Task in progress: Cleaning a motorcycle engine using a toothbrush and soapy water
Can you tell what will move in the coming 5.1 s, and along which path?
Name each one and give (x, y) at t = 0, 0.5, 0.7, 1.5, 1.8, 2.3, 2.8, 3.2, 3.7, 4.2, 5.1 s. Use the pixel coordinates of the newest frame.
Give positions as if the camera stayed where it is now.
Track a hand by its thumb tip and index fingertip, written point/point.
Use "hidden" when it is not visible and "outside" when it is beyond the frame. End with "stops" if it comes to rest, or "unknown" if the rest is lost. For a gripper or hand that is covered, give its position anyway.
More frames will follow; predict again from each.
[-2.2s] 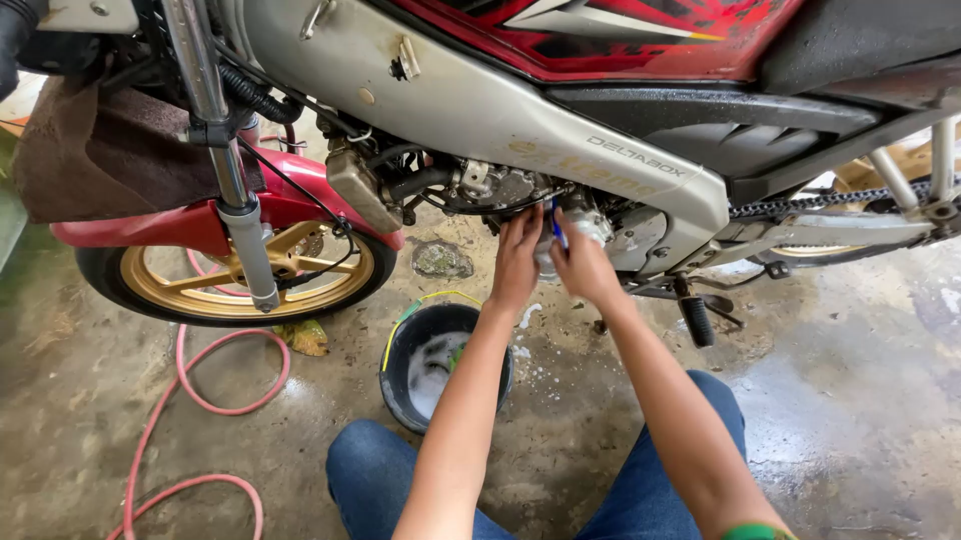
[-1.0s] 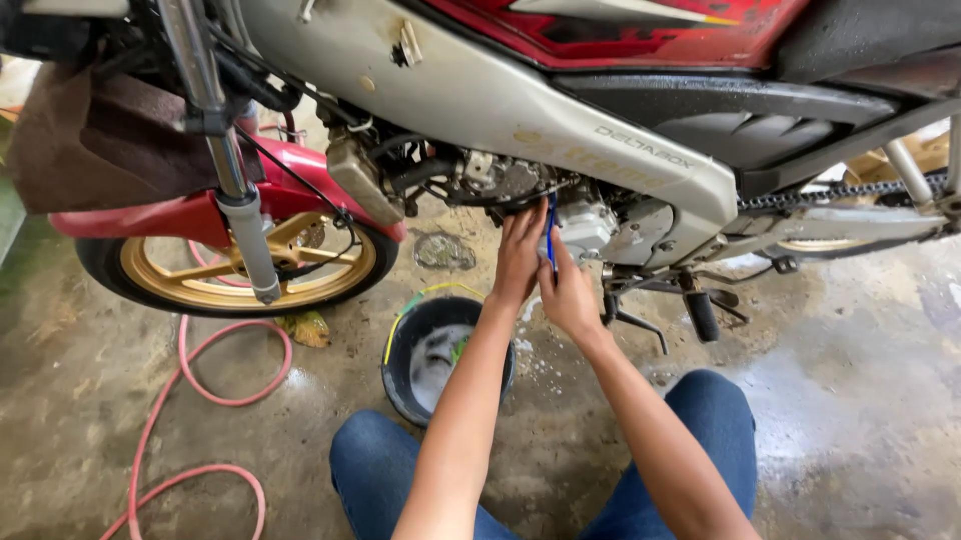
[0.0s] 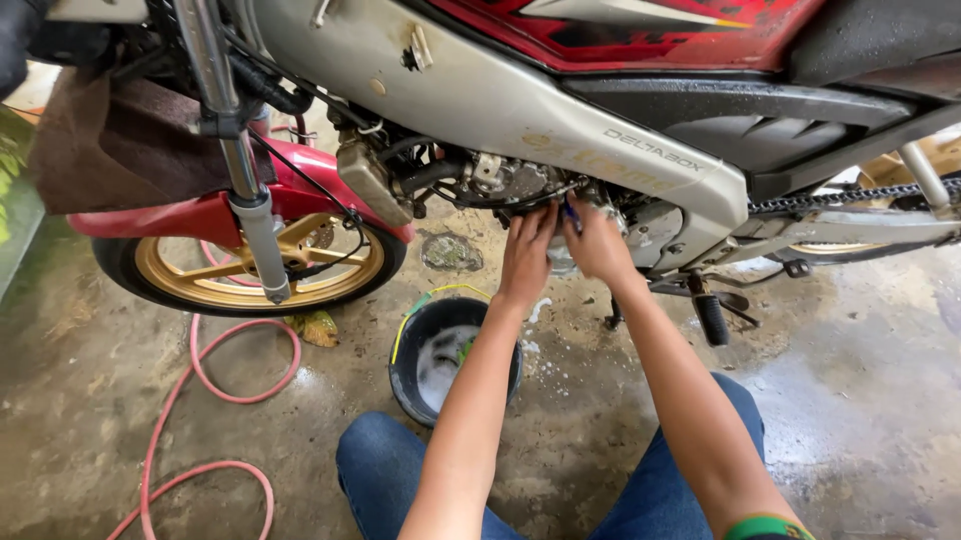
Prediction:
blue toothbrush: (572, 216) (570, 223) (568, 203) (564, 229) (555, 239) (553, 235) (552, 226) (562, 207) (566, 208) stops
right hand: (566, 224)/(568, 200) (569, 238)/(571, 211) (568, 211)/(571, 196) (556, 249)/(559, 226) (546, 266)/(552, 242) (546, 261)/(552, 234) (533, 264)/(546, 233) (559, 243)/(567, 211) (562, 230)/(559, 204) (566, 236)/(566, 213) (572, 253)/(574, 226)

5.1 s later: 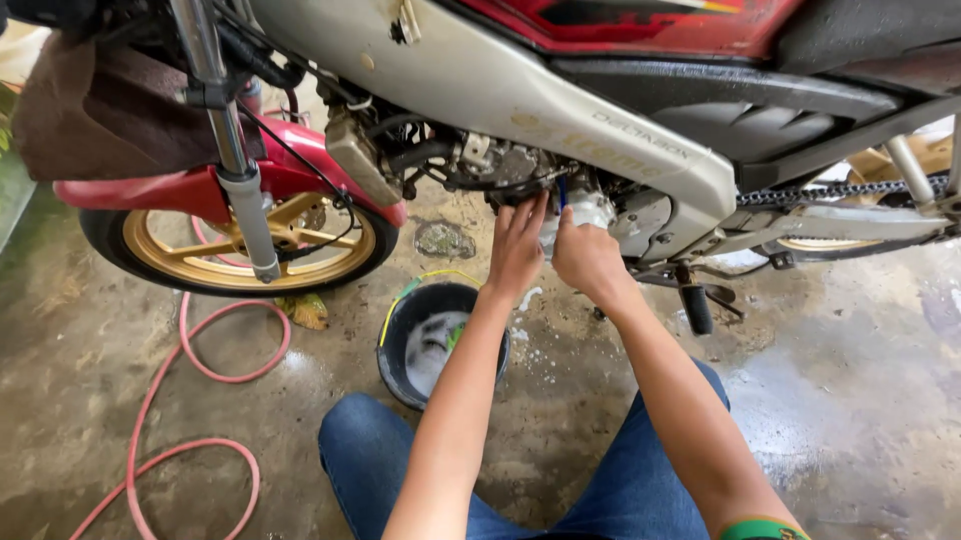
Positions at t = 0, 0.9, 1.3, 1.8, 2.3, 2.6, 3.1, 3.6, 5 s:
blue toothbrush: (562, 201) (549, 219) (552, 239) (550, 232) (557, 213) (528, 215) (531, 214) (531, 219) (542, 206)
left hand: (530, 235)/(548, 193) (515, 214)/(520, 207) (512, 223)/(507, 216) (502, 216)/(502, 210) (513, 213)/(535, 196) (506, 213)/(523, 190) (514, 215)/(531, 181) (521, 219)/(530, 182) (521, 220)/(533, 181)
right hand: (566, 240)/(569, 214) (566, 249)/(563, 234) (565, 257)/(562, 243) (558, 252)/(553, 238) (565, 234)/(566, 217) (513, 248)/(523, 221) (519, 242)/(527, 212) (525, 253)/(535, 226) (537, 228)/(544, 203)

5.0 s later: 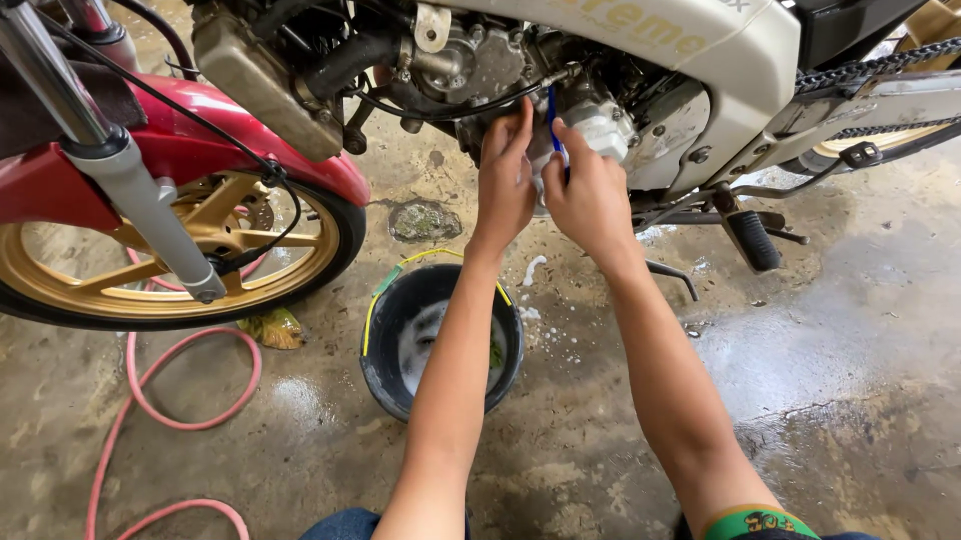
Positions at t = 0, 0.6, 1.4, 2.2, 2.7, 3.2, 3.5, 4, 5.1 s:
blue toothbrush: (553, 131) (557, 132) (565, 135) (565, 116) (572, 130) (565, 119) (579, 145) (608, 119) (589, 98)
left hand: (525, 160)/(534, 97) (522, 162)/(534, 103) (525, 165)/(534, 103) (533, 160)/(544, 106) (545, 153)/(551, 116) (564, 149)/(558, 97) (579, 153)/(578, 106) (574, 158)/(570, 114) (534, 157)/(549, 127)
right hand: (553, 161)/(554, 127) (556, 161)/(556, 126) (561, 157)/(557, 126) (573, 147)/(573, 123) (583, 184)/(584, 160) (577, 172)/(578, 135) (573, 183)/(571, 163) (609, 182)/(598, 178) (565, 159)/(569, 148)

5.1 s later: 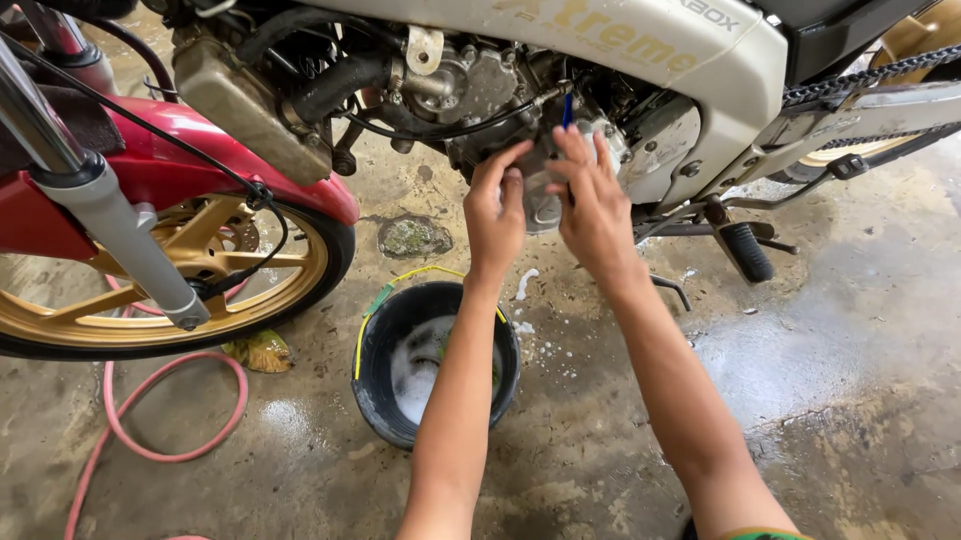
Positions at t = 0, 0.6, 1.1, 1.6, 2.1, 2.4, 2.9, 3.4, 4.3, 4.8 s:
blue toothbrush: (568, 117) (570, 126) (568, 143) (550, 143) (570, 161) (569, 164) (584, 199) (582, 170) (575, 183) (576, 178)
left hand: (515, 175)/(529, 146) (535, 179)/(548, 147) (538, 184)/(549, 146) (537, 185)/(545, 147) (529, 185)/(516, 159) (516, 184)/(515, 156) (517, 183)/(527, 160) (550, 177)/(559, 136) (536, 180)/(544, 148) (536, 181)/(540, 147)
right hand: (547, 178)/(550, 167) (561, 185)/(560, 161) (555, 203)/(554, 180) (545, 194)/(543, 180) (566, 199)/(560, 199) (580, 204)/(571, 211) (598, 239)/(584, 242) (616, 184)/(606, 177) (609, 192)/(594, 187) (628, 188)/(610, 183)

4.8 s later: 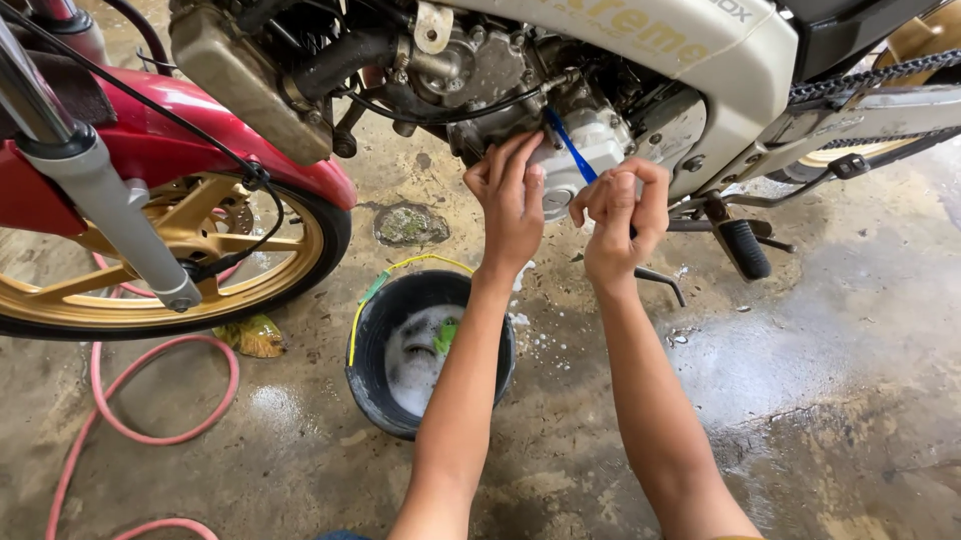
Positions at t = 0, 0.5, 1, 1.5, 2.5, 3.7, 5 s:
blue toothbrush: (583, 165) (577, 188) (582, 186) (564, 201) (425, 310) (452, 311) (555, 176)
left hand: (541, 168)/(546, 134) (542, 170)/(548, 136) (548, 176)/(570, 130) (543, 179)/(580, 168) (401, 301)/(411, 290) (410, 274)/(423, 268) (544, 153)/(553, 130)
right hand: (635, 177)/(617, 170) (610, 216)/(595, 205) (615, 222)/(598, 209) (572, 228)/(559, 215) (449, 333)/(463, 347) (455, 308)/(456, 325) (557, 192)/(539, 210)

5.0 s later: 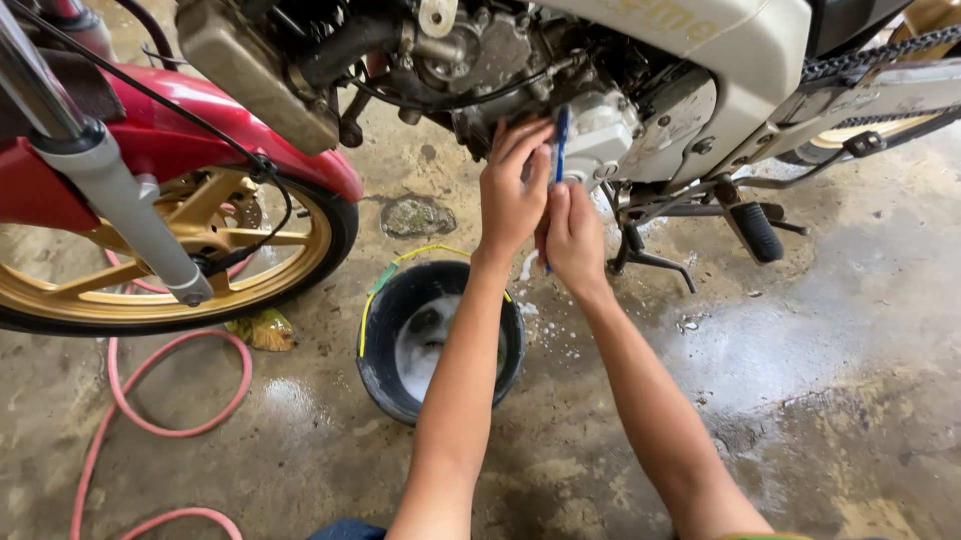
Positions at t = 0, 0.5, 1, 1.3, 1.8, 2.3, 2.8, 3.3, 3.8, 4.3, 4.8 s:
blue toothbrush: (559, 172) (549, 177) (561, 143) (564, 144) (526, 194) (550, 182) (600, 133) (602, 130) (625, 121) (601, 137) (606, 138)
left hand: (548, 149)/(557, 126) (553, 159)/(566, 136) (554, 158)/(564, 134) (554, 157)/(565, 139) (534, 149)/(561, 137) (531, 155)/(562, 130) (539, 154)/(539, 132) (538, 156)/(539, 146) (534, 156)/(541, 143) (537, 159)/(526, 150) (536, 158)/(525, 148)
right hand: (561, 188)/(542, 206) (545, 196)/(519, 207) (515, 203)/(490, 209) (529, 191)/(498, 193) (539, 186)/(507, 201) (550, 186)/(527, 208) (640, 123)/(632, 121) (659, 110)/(639, 116) (653, 104)/(673, 113) (623, 138)/(638, 143) (628, 145)/(646, 148)

